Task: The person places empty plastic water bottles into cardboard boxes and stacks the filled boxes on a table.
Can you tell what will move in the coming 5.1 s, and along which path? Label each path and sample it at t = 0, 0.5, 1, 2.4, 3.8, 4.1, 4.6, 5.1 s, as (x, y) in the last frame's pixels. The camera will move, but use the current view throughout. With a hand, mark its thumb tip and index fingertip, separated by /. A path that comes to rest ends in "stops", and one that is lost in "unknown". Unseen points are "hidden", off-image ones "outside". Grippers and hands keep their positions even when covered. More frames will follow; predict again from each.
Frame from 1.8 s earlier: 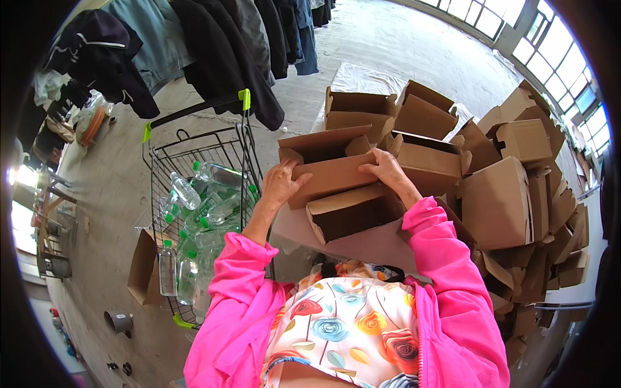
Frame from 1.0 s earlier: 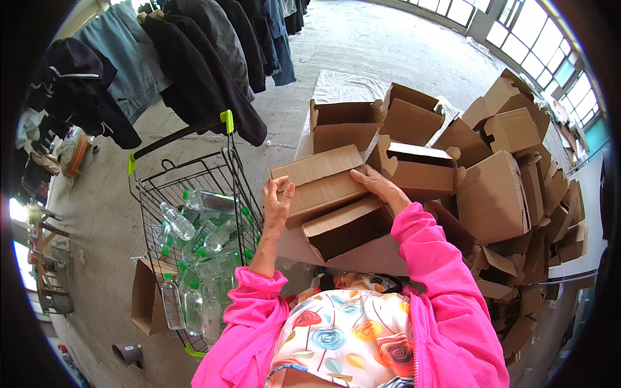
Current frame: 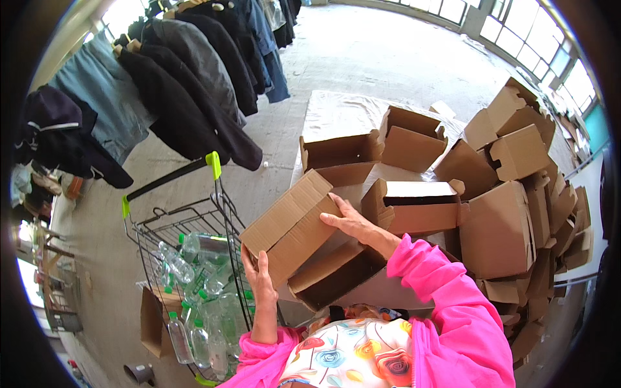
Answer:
large brown cardboard box: (290, 227) (293, 229) (280, 214) (336, 94) stops
brown cardboard box with tabbed flaps: (340, 158) (340, 158) (340, 158) (340, 158) (308, 212) (313, 222) stops
clear plastic bottle with green cap: (207, 244) (207, 244) (207, 244) (207, 244) (207, 244) (207, 244) (204, 247) (214, 268)
left hand: (263, 252)/(245, 243) (263, 251)/(246, 242) (233, 252)/(217, 237) (309, 87)/(293, 77) (265, 228)/(259, 217) (213, 242)/(203, 246) (205, 234)/(200, 245) (254, 259)/(221, 223)
right hand: (321, 217)/(331, 196) (326, 192)/(318, 210) (326, 162)/(310, 173) (366, 98)/(358, 100) (350, 197)/(349, 186) (350, 217)/(351, 207) (348, 222)/(353, 213) (345, 215)/(351, 210)

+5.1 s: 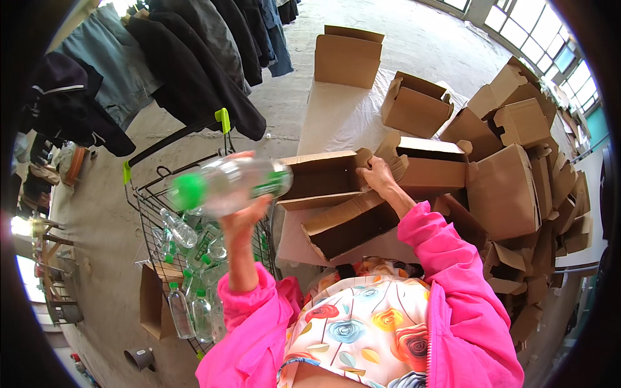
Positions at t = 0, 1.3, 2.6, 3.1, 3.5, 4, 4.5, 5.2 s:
brown cardboard box with tabbed flaps: (320, 179) (315, 180) (316, 180) (314, 184) (308, 178) (308, 123) (345, 81) (343, 79)
clear plastic bottle with green cap: (233, 186) (328, 183) (322, 181) hidden hidden hidden hidden hidden
left hand: (271, 195)/(237, 157) (327, 200)/(319, 169) (271, 204)/(276, 171) (287, 221)/(283, 177) (276, 189)/(267, 187) (279, 141)/(282, 138) (319, 76)/(313, 69) (334, 157)/(331, 140)
right hand: (355, 170)/(361, 167) (357, 165)/(361, 165) (359, 158)/(359, 153) (360, 186)/(348, 170) (341, 161)/(340, 164) (341, 110)/(339, 108) (367, 90)/(369, 88) (364, 92)/(369, 90)

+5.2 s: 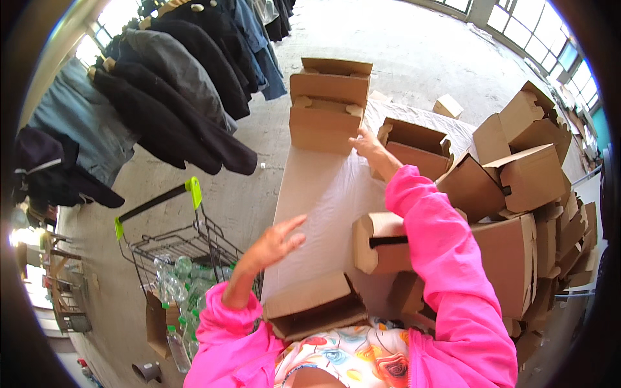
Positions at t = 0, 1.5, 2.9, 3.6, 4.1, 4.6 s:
narrow brown cardboard box: (314, 307) (315, 266) (299, 276) (292, 276) (291, 279) (283, 286)
clear plastic bottle with green cap and label: hidden (214, 294) (266, 291) (301, 282) (305, 277) (287, 296)
left hand: (303, 241)/(302, 216) (216, 301)/(206, 289) (273, 300)/(271, 277) (290, 293)/(297, 268) (297, 279)/(305, 259) (243, 316)/(241, 295)
right hand: (348, 140)/(356, 133) (357, 256)/(358, 256) (338, 265)/(342, 267) (338, 264)/(339, 263) (337, 270)/(338, 262) (341, 292)/(328, 280)

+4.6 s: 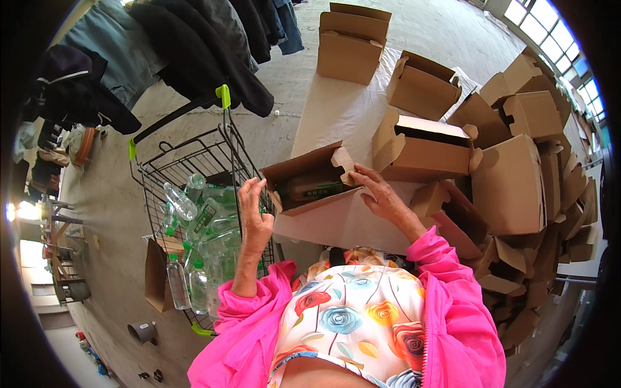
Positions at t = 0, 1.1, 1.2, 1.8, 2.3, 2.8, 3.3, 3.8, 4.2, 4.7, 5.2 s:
narrow brown cardboard box: (308, 179) (311, 181) (310, 179) (332, 107) (342, 80) stops
wide cardboard box with pale flap: (425, 147) (425, 147) (425, 147) (425, 147) (425, 147) (425, 147) (428, 146) (363, 150) (333, 173) (338, 174) (345, 186)
left hand: (262, 214)/(265, 182) (274, 183)/(270, 184) (274, 183)/(271, 183) (299, 107)/(293, 99) (317, 77)/(309, 69) (319, 88)/(302, 76) (402, 142)/(387, 123) (301, 155)/(300, 153) (275, 184)/(275, 180) (201, 206)/(185, 207) (184, 195)/(186, 199)
right hand: (364, 193)/(353, 174) (347, 171)/(345, 165) (345, 171)/(344, 161) (360, 104)/(361, 102) (367, 84)/(367, 84) (361, 81)/(373, 80) (454, 156)/(471, 144) (402, 155)/(408, 139) (372, 197)/(381, 143) (360, 201)/(371, 141) (360, 204)/(376, 145)

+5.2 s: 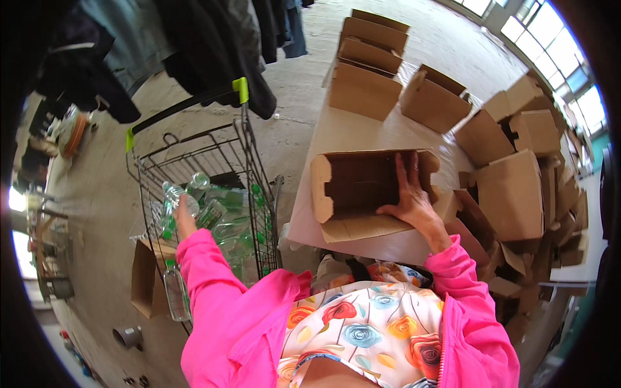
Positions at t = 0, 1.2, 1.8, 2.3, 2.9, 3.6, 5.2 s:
wide cardboard box with pale flap: (373, 193) (372, 174) (372, 174) (373, 172) (370, 171) (365, 171) (361, 114)
clear ribbed plastic bottle: (180, 199) (376, 180) (359, 179) (369, 179) (369, 179) hidden hidden
left hand: (182, 196)/(184, 200) (347, 205)/(353, 168) (294, 211)/(298, 177) (332, 203)/(320, 166) (332, 203)/(332, 170) (326, 180)/(325, 155) (324, 116)/(313, 113)
right hand: (383, 212)/(402, 154) (413, 156)/(402, 162) (376, 173)/(381, 164) (419, 152)/(423, 140) (423, 165)/(424, 157) (427, 168)/(429, 157) (398, 130)/(394, 124)

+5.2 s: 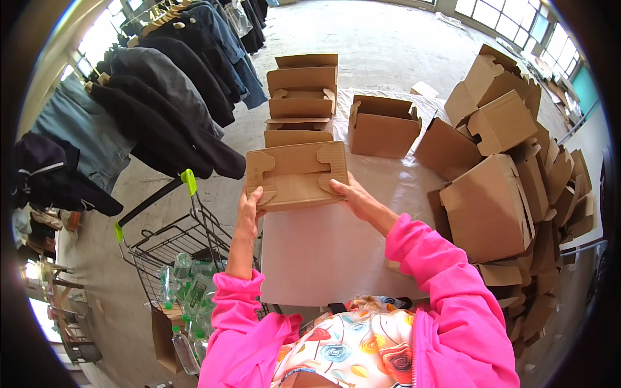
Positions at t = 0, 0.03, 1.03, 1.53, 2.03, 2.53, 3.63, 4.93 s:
small brown cardboard box: (384, 127) (384, 127) (392, 124) (352, 130) (306, 256) (315, 250) (310, 254) (308, 244)
clear plastic bottle with green label: (197, 291) (197, 291) (197, 291) (197, 291) (197, 291) (194, 286) (322, 245) (319, 248)
left hand: (260, 190)/(255, 184) (259, 186)/(254, 181) (266, 197)/(253, 194) (221, 285)/(222, 278) (207, 295)/(193, 284) (202, 296)/(185, 285) (316, 263)/(312, 232) (281, 272)/(283, 258)
right hand: (333, 184)/(336, 172) (331, 182)/(334, 170) (410, 129)/(415, 129) (439, 172)/(443, 173) (339, 247)/(339, 246) (345, 267)/(344, 265) (345, 267)/(344, 264) (348, 247)/(347, 240)

